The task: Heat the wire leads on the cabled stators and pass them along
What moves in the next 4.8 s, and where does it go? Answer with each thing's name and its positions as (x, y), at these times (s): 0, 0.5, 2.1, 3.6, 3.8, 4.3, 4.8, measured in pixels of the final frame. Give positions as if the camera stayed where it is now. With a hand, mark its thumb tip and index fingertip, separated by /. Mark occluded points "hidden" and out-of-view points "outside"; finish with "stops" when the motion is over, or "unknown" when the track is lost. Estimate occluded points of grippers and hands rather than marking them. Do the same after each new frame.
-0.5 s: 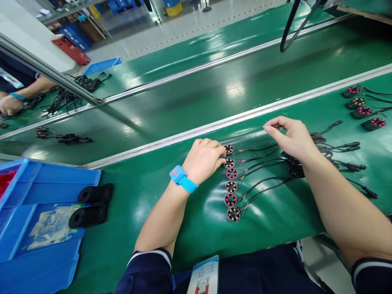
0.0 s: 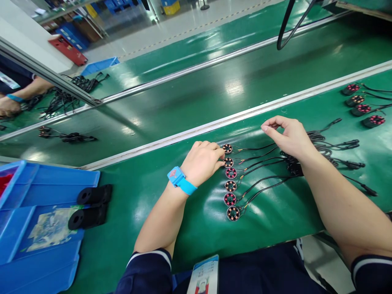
bunch of five cabled stators: (230, 186) (230, 186) (232, 170) (321, 114) stops
bunch of four cabled stators: (360, 105) (360, 105) hidden (353, 95) stops
left hand: (224, 164)/(222, 160) (243, 200)/(242, 171) (243, 205)/(240, 162) (239, 185)/(236, 162) (201, 151)/(195, 138) (142, 120)/(133, 112) (147, 115)/(141, 112)
right hand: (264, 129)/(263, 130) (306, 134)/(305, 117) unknown

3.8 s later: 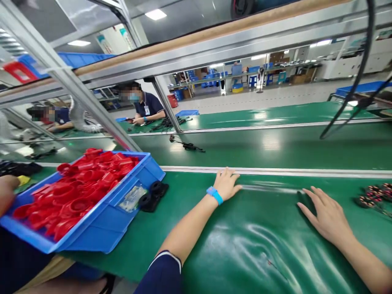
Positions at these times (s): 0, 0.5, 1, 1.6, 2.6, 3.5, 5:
cabled stator: hidden hidden hidden hidden (231, 159) (245, 158) (258, 211)
cabled stator: hidden hidden hidden hidden (231, 163) (243, 162) (258, 223)
left hand: (241, 187)/(239, 175) (204, 151)/(201, 145) (206, 148)/(203, 145) (201, 143)/(199, 139) (274, 191)/(286, 185) (244, 162)/(241, 158) (260, 229)/(257, 225)
right hand: (300, 205)/(302, 191) (299, 205)/(302, 192) (297, 207)/(302, 194) (297, 204)/(301, 194) (305, 198)/(307, 192) (283, 204)/(281, 201) (348, 239)/(346, 230)

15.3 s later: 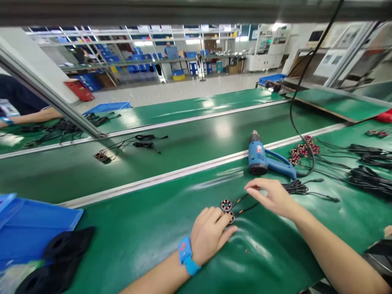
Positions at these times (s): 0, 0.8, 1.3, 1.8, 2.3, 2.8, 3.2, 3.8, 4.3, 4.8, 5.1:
cabled stator: (226, 206) (226, 206) (227, 205) (229, 214) (232, 222) (233, 229) stops
cabled stator: (230, 217) (237, 227) (238, 244) stops
pair of cabled stators: (103, 157) (103, 157) (103, 157) (103, 157) (103, 157) (103, 157) (103, 157) (158, 144) (181, 176) (178, 206) (171, 208)
left hand: (238, 229)/(231, 224) (240, 234)/(237, 232) (229, 216)/(227, 207) (232, 220)/(228, 213) (240, 233)/(233, 226) (203, 188)/(199, 181) (156, 157)/(150, 153) (161, 148)/(157, 147) (182, 185)/(180, 184) (182, 217)/(184, 214) (184, 218)/(185, 212)
right hand: (251, 188)/(248, 189) (240, 218)/(240, 222) (239, 214)/(229, 198) (234, 211)/(234, 211) (241, 199)/(233, 202) (249, 185)/(246, 186) (250, 190)/(247, 186) (247, 193)/(244, 189) (265, 190)/(264, 190) (299, 211)/(296, 210) (233, 164)/(227, 156)

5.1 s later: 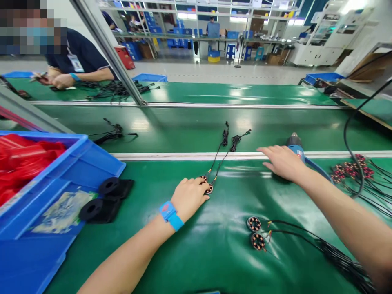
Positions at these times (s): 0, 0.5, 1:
pair of cabled stators: (206, 185) (204, 181) (230, 194)
left hand: (207, 197)/(208, 192) (205, 198)/(207, 189) (223, 205)/(228, 203)
right hand: (265, 162)/(259, 152) (243, 141)/(239, 139) (337, 193)/(326, 183)

